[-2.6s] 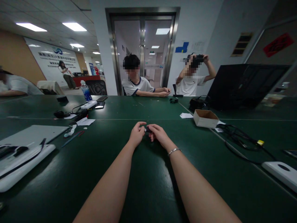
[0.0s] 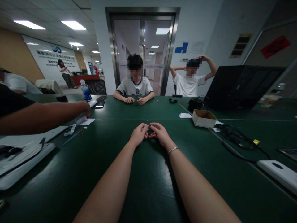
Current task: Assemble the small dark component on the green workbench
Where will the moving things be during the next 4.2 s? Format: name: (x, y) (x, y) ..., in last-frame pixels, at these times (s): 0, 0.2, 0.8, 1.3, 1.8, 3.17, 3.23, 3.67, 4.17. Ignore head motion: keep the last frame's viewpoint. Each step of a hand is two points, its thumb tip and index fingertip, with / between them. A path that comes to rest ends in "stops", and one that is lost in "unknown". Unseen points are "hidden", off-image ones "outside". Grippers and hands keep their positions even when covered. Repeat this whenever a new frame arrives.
right hand: (149, 126)/(150, 125) (150, 126)/(151, 124) (151, 127)/(151, 124) (150, 127)/(151, 124) (151, 127)/(152, 124) (151, 127)/(152, 123) (151, 127)/(152, 123) (151, 127)/(152, 123) (144, 134)/(144, 127)

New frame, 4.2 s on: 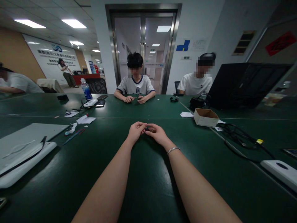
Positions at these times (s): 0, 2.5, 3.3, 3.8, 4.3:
left hand: (148, 123)/(145, 126) (148, 130)/(149, 130) stops

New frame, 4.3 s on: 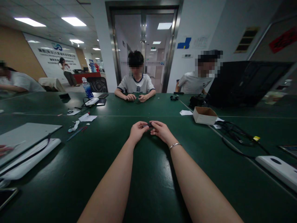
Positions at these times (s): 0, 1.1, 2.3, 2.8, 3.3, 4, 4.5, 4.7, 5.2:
left hand: (150, 127)/(147, 124) (147, 123)/(145, 125) (143, 122)/(142, 128) (143, 120)/(144, 129) (143, 120)/(145, 129) (143, 119)/(145, 131) (141, 118)/(145, 130) stops
right hand: (151, 123)/(150, 122) (150, 125)/(150, 122) (148, 129)/(147, 123) (149, 128)/(147, 122) (149, 126)/(147, 122) (150, 128)/(149, 121) (149, 127)/(148, 122) (149, 125)/(148, 123) (149, 125)/(148, 122)

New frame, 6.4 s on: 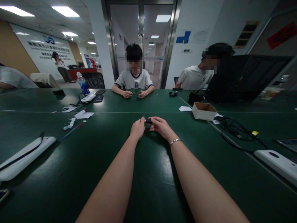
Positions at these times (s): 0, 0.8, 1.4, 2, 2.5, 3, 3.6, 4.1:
left hand: (143, 117)/(145, 126) (144, 118)/(146, 119) stops

